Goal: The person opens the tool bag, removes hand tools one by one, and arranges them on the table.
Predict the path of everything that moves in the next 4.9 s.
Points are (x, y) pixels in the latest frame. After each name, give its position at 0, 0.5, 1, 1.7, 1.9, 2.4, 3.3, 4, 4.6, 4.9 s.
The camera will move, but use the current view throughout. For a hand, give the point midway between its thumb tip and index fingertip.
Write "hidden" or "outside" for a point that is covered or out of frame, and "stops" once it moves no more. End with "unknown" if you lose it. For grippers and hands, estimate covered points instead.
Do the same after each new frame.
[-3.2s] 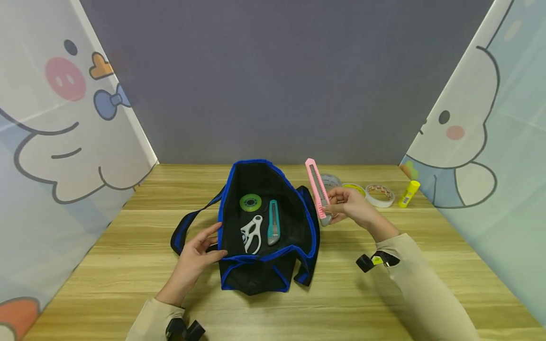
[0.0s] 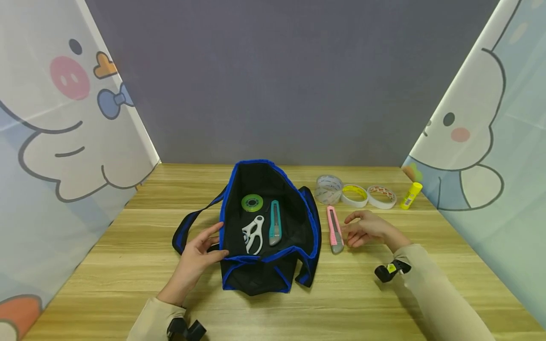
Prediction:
teal utility knife: (276, 223) (276, 223) (276, 223) (276, 223) (276, 223) (276, 223) (274, 222) (271, 218) (269, 208) (272, 205)
right hand: (346, 230) (335, 211) (306, 198) (269, 201) (266, 207) (271, 216) (274, 232) (271, 225) (268, 212) (272, 209)

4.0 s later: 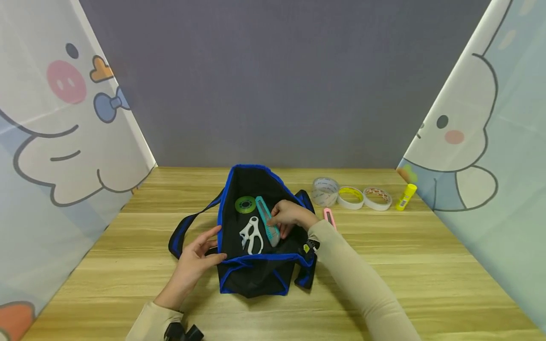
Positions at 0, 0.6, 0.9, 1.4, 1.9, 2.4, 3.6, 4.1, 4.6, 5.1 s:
teal utility knife: (267, 221) (265, 211) (269, 208) (284, 201) (312, 201) (333, 205) (347, 226) (344, 231) stops
right hand: (268, 228) (265, 214) (268, 212) (286, 203) (315, 204) (338, 211) (352, 231) (348, 236) (349, 236) (351, 227)

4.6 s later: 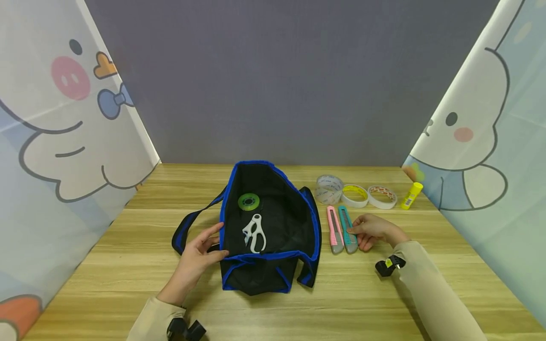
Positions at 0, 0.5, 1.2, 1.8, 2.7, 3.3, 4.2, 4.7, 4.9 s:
white-handled scissors: (257, 224) (257, 224) (257, 224) (257, 224) (257, 224) (255, 224) (259, 223) (262, 218) (263, 213)
right hand: (353, 235) (355, 226) (328, 204) (286, 199) (257, 225) (256, 232) (261, 231) (263, 226) (264, 221)

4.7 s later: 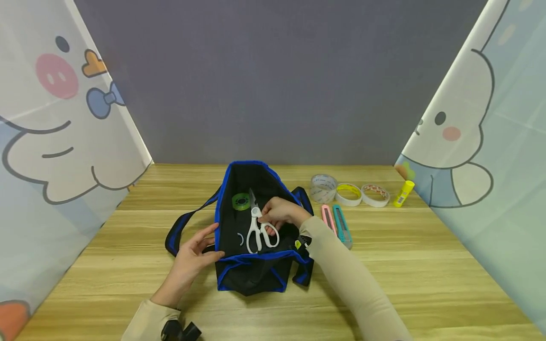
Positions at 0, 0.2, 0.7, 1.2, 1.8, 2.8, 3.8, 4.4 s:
white-handled scissors: (257, 218) (258, 213) (258, 205) (268, 198) (294, 195) (347, 206) (365, 230) (363, 234)
right hand: (258, 225) (258, 220) (260, 212) (270, 203) (298, 201) (354, 214) (373, 239) (373, 243)

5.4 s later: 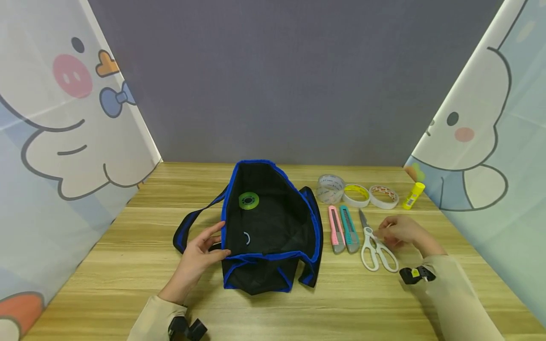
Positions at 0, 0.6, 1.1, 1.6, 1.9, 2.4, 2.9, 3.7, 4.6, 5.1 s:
small light blue scissors: (248, 237) (248, 237) (248, 237) (248, 237) (248, 237) (248, 237) (247, 238) (250, 229) (263, 217) (272, 207)
right hand: (381, 237) (352, 209) (320, 195) (279, 196) (261, 208) (249, 231) (245, 240) (257, 235) (271, 221) (282, 211)

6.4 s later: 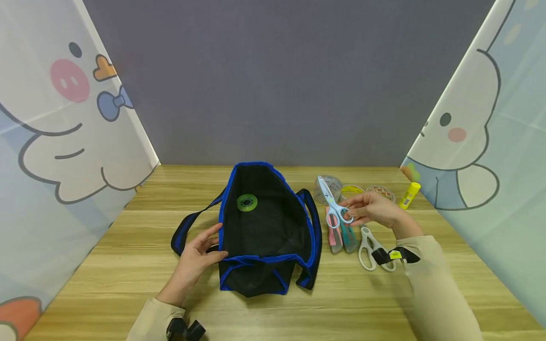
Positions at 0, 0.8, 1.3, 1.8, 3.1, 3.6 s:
small light blue scissors: (334, 205) (366, 216) (380, 224) (386, 229) stops
right hand: (348, 212) (381, 224) (394, 232) (401, 238) (401, 241) (395, 223)

